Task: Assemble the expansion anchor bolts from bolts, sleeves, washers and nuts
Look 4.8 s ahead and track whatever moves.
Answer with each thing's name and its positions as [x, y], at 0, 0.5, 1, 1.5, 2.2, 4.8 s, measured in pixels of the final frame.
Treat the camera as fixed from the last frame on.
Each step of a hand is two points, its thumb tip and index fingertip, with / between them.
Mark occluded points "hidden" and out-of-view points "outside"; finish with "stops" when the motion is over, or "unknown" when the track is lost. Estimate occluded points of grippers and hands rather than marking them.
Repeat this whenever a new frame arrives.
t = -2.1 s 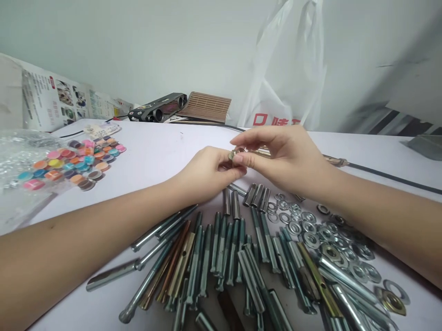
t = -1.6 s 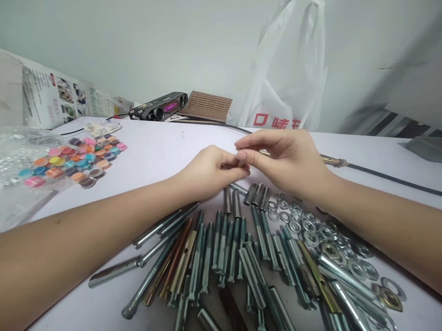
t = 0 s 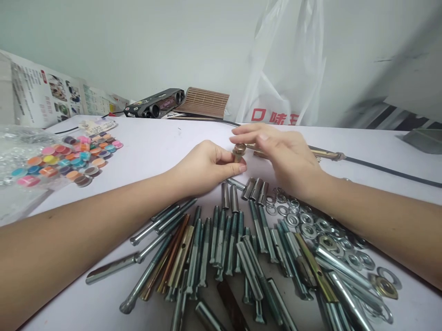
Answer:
gold anchor bolt with sleeve and washer: [238, 156] [237, 156] [237, 157] [236, 156] [236, 143] hidden
gold hex nut: [240, 147] [238, 148] [238, 148] [237, 149] [248, 134] hidden
left hand: [250, 168]/[241, 178] [250, 167]/[243, 174] [248, 166]/[241, 177] [250, 163]/[239, 179] [246, 147]/[248, 149] unknown
right hand: [256, 131]/[238, 145] [272, 118]/[263, 157] [253, 138]/[233, 135] [242, 156]/[230, 144] [250, 140]/[249, 139] [284, 249]/[338, 256]

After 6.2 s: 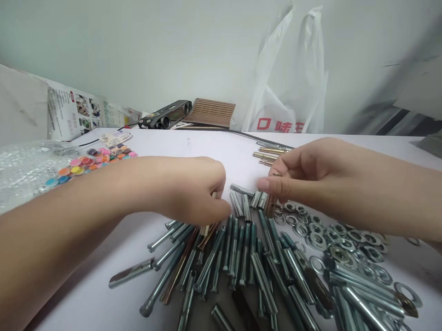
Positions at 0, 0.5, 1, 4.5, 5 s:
copper-gold bolt: [209, 234] [210, 235] [263, 175] [242, 142] [235, 151]
brass anchor sleeve: [271, 200] [267, 196] [286, 152] [241, 144] [237, 155]
gold sleeve with hole: hidden hidden [242, 172] [226, 172] hidden
left hand: [219, 201]/[197, 210] [237, 210]/[208, 208] [272, 158]/[263, 173] [247, 149]/[251, 170] [246, 162]/[244, 166]
right hand: [251, 191]/[294, 204] [249, 184]/[291, 197] [277, 130]/[285, 143] unknown

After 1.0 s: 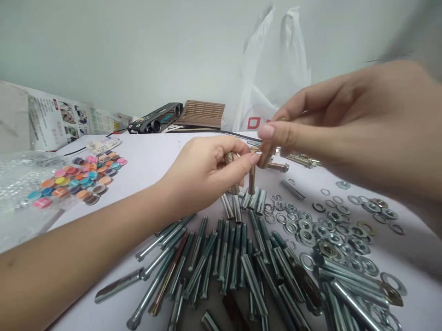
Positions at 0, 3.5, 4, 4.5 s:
copper-gold bolt: [252, 175] [231, 142] [225, 152] [229, 158]
brass anchor sleeve: [267, 152] [229, 146] [227, 156] [229, 161]
gold sleeve with hole: [231, 173] [216, 174] hidden hidden
left hand: [257, 158]/[251, 173] [235, 150]/[241, 170] [236, 162]/[235, 166] [236, 170]/[236, 171]

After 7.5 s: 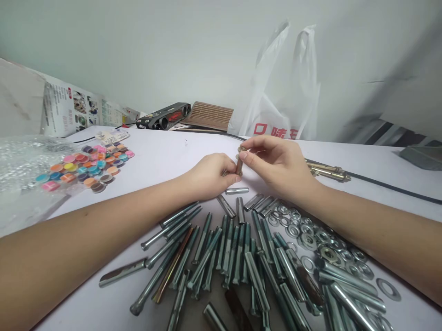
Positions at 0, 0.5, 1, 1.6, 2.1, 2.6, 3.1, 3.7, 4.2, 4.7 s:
copper-gold bolt: [240, 165] [240, 163] [241, 163] [240, 163] [241, 164] [250, 168] [306, 157] hidden hidden hidden
brass anchor sleeve: [239, 166] [239, 165] [240, 165] [240, 165] [241, 166] [249, 169] [304, 157] hidden hidden hidden
brass hex nut: [242, 150] [241, 149] [242, 151] [242, 152] [244, 154] [282, 153] [324, 151] hidden hidden hidden
long copper-colored bolt: [173, 265] [173, 265] [173, 265] [173, 265] [173, 265] [173, 265] [173, 265] [173, 265] [165, 287] [234, 156]
left hand: [240, 178]/[235, 186] [239, 177]/[236, 186] [239, 178]/[233, 188] [240, 177]/[234, 187] [240, 178]/[234, 187] [241, 176]/[245, 176] [237, 175]/[243, 172] [233, 172]/[216, 181] [223, 143]/[218, 166] [229, 130]/[229, 157]
right hand: [241, 156]/[240, 150] [240, 160]/[237, 143] [242, 150]/[242, 141] [286, 126]/[270, 161] [278, 131]/[257, 153] [259, 160]/[259, 164] [321, 151]/[327, 145] [292, 171]/[298, 176] [183, 263]/[178, 267] [225, 169]/[226, 173]

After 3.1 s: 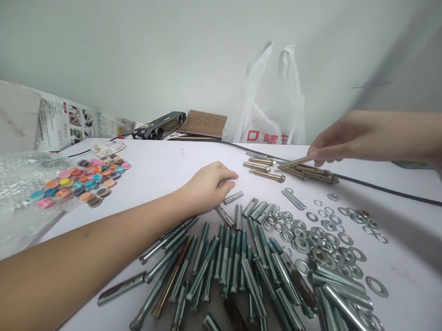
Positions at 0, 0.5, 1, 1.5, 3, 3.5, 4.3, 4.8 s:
long copper-colored bolt: [171, 278] [171, 278] [166, 300] [228, 168] [232, 176] [230, 173] [233, 175] [234, 177]
gold sleeve with hole: hidden hidden hidden [219, 167] [232, 181] stops
left hand: [232, 183]/[238, 180] [228, 180]/[212, 189] [217, 153]/[214, 175] [222, 141]/[223, 167] [242, 181]/[235, 185] [242, 185]/[235, 189] [242, 189]/[236, 191] [241, 189]/[237, 193]
right hand: [309, 157]/[313, 152] [282, 177]/[289, 182] [182, 275]/[177, 280] [219, 181]/[220, 184] unknown

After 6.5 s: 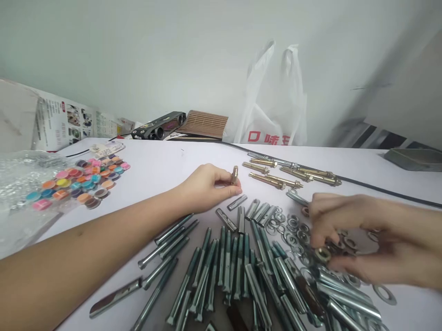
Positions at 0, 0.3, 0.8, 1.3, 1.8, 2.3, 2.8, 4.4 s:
long copper-colored bolt: [234, 177] [235, 176] [235, 178] [236, 179] [236, 180] [236, 175] [237, 165] [283, 173]
gold sleeve with hole: [233, 180] [234, 180] [234, 181] [235, 181] [236, 183] [234, 177] [236, 165] [279, 172]
metal hex nut: hidden [238, 165] [235, 168] [236, 170] [237, 172] [241, 171] [253, 165] hidden
left hand: [243, 191]/[240, 194] [243, 192]/[238, 196] [244, 191]/[234, 198] [243, 192]/[239, 197] [243, 193]/[239, 197] [234, 182]/[238, 185] [223, 159]/[230, 162] [234, 166]/[229, 186]

